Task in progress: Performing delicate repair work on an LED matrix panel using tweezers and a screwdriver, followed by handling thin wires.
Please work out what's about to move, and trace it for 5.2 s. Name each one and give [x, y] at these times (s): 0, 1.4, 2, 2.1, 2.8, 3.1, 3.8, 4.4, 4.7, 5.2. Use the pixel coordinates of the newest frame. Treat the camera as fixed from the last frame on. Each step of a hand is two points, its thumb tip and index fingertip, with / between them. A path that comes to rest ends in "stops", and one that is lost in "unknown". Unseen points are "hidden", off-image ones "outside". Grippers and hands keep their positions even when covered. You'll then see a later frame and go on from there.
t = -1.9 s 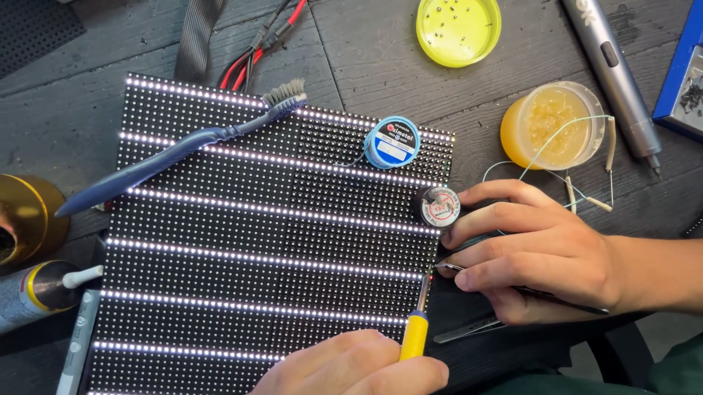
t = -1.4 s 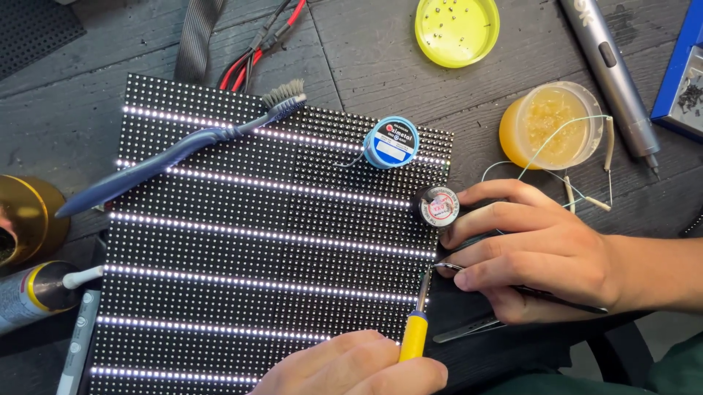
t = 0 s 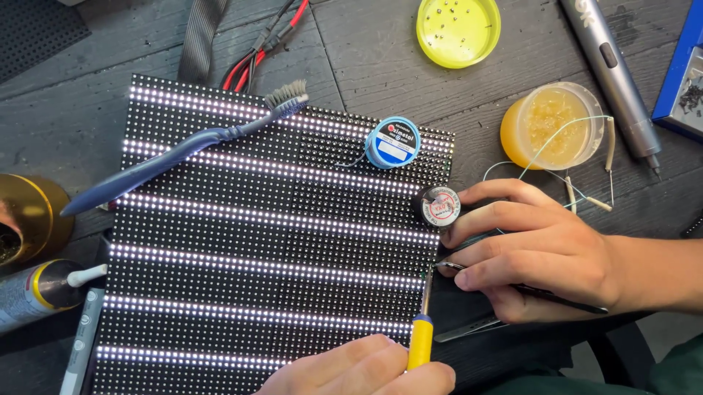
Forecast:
soldering iron with yellow and blue handle: [421, 338] [418, 338] [419, 338] [418, 339] [420, 339] [413, 340] [405, 339] [409, 337] [408, 340] outside
black curved tweezers: [527, 290] [526, 290] [526, 291] [526, 291] [527, 292] [526, 291] [524, 287] [523, 283] [529, 289] [547, 340]
left hand: [405, 365]/[436, 382] [402, 367]/[433, 387] [403, 371]/[435, 385] [400, 371]/[435, 386] [386, 365]/[433, 380] [401, 374]/[437, 383] [419, 382]/[431, 376] [412, 379]/[435, 374] [427, 381]/[434, 381] outside
right hand: [482, 282]/[463, 282] [480, 286]/[463, 284] [482, 284]/[462, 283] [482, 284]/[462, 283] [479, 285]/[463, 285] [481, 285]/[465, 285] [478, 282]/[460, 279] [475, 275]/[458, 276] [483, 280]/[467, 280] [502, 336]/[488, 316]

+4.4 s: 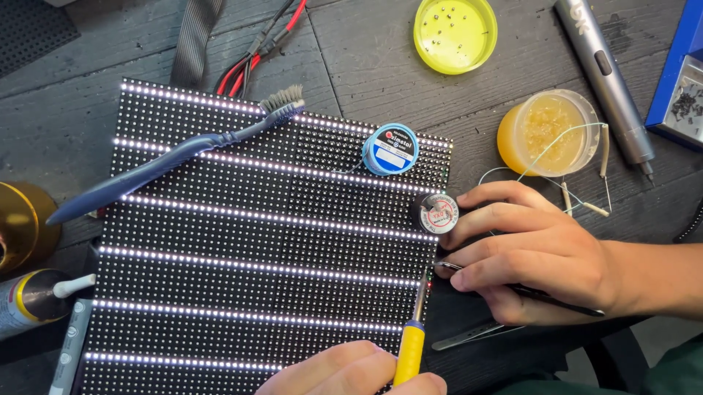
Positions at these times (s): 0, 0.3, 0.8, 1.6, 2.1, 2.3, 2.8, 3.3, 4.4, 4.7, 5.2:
soldering iron with yellow and blue handle: [410, 346] [409, 349] outside hidden hidden hidden outside outside hidden hidden hidden
black curved tweezers: [523, 291] [530, 296] [549, 348] outside hidden hidden outside outside [359, 289] [346, 274] [349, 287]
left hand: [413, 388]/[436, 383] [429, 391]/[436, 391] outside unknown
right hand: [475, 282]/[459, 283] [484, 288]/[467, 287] [504, 344]/[489, 325] outside unknown

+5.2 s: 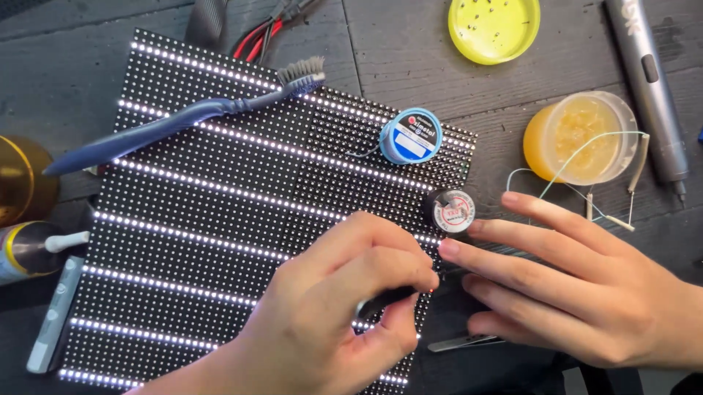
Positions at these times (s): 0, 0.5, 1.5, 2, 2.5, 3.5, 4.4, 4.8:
black curved tweezers: [390, 298] [397, 314] [397, 277] hidden hidden hidden hidden hidden
left hand: [408, 291]/[427, 278] [418, 305]/[441, 295] [420, 304]/[426, 304] [430, 312]/[437, 288] [426, 307]/[442, 293] [425, 308]/[446, 303] [425, 309]/[444, 300] [425, 304]/[446, 297]
right hand: [469, 325]/[477, 283] [470, 329]/[474, 259] [456, 309]/[480, 280] [459, 302]/[489, 273] [470, 303]/[505, 279] [472, 313]/[525, 294] [472, 315]/[529, 296] [472, 314]/[522, 291]

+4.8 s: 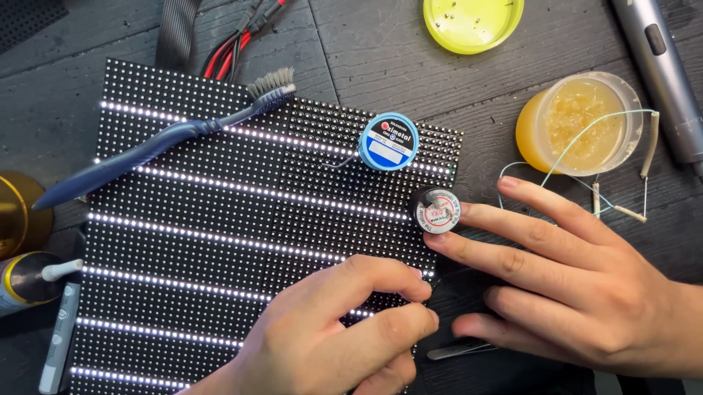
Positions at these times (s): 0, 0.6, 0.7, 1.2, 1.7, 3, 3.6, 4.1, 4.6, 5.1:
black curved tweezers: hidden hidden hidden [348, 387] [344, 391] [347, 393] [348, 394] [347, 393] [403, 325] [412, 335]
left hand: [400, 325]/[419, 318] [400, 326]/[417, 323] [405, 329]/[419, 314] [414, 323]/[426, 307] [410, 326]/[420, 312] [416, 326]/[425, 307] [405, 334]/[421, 318] [413, 330]/[424, 311] [414, 342]/[432, 331] [424, 324]/[440, 339]
right hand: [453, 332]/[508, 304] [452, 333]/[510, 307] [451, 333]/[510, 308] [451, 333]/[509, 305] [451, 335]/[504, 309] [455, 337]/[510, 311] [454, 338]/[516, 313] [456, 336]/[517, 311] [460, 337]/[514, 309] [466, 341]/[516, 310]

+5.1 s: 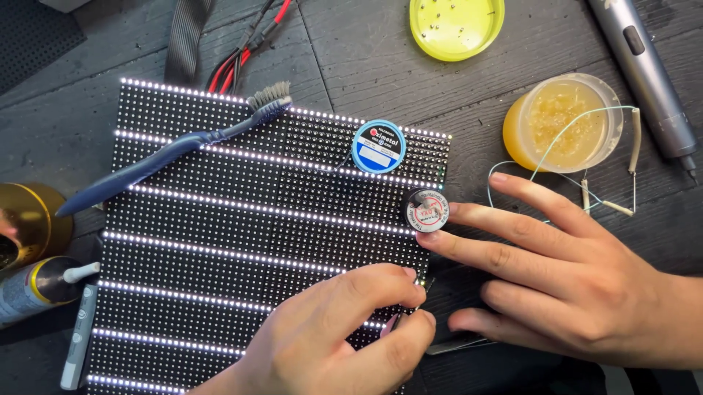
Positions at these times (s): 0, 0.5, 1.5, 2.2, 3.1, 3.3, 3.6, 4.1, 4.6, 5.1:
black curved tweezers: [395, 320] [403, 324] [367, 353] [361, 350] [356, 349] stops
left hand: [407, 310]/[422, 323] [408, 310]/[425, 330] [408, 336]/[425, 310] [401, 326]/[422, 307] [399, 331]/[417, 312] [399, 331]/[416, 309] [398, 330]/[417, 309] [399, 333]/[418, 313] [398, 329]/[416, 308] [397, 332]/[417, 314]
right hand: [450, 327]/[498, 297] [454, 327]/[485, 287] [454, 325]/[495, 291] [451, 324]/[511, 302] [446, 325]/[507, 303] stops

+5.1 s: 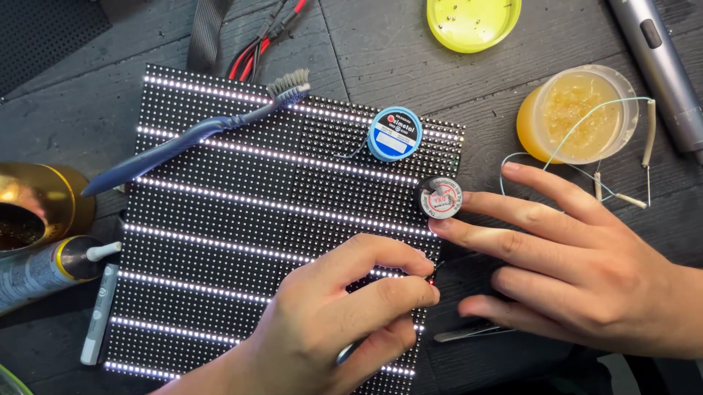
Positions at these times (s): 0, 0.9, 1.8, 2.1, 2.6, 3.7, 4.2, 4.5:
black curved tweezers: [369, 330] [370, 333] [371, 334] [379, 342] [393, 351] [401, 337] [408, 344] [431, 297]
left hand: [413, 313]/[432, 297] [414, 314]/[432, 297] [416, 317]/[434, 299] [419, 317]/[433, 306] [427, 321]/[441, 309] [427, 323]/[418, 312] [436, 324]/[424, 316] [424, 315]/[425, 318]
right hand: [459, 312]/[515, 294] [459, 314]/[520, 294] [458, 315]/[518, 296] [462, 314]/[516, 294] [469, 315]/[528, 293] [477, 334]/[522, 306] [484, 320]/[510, 292] [486, 315]/[524, 287]

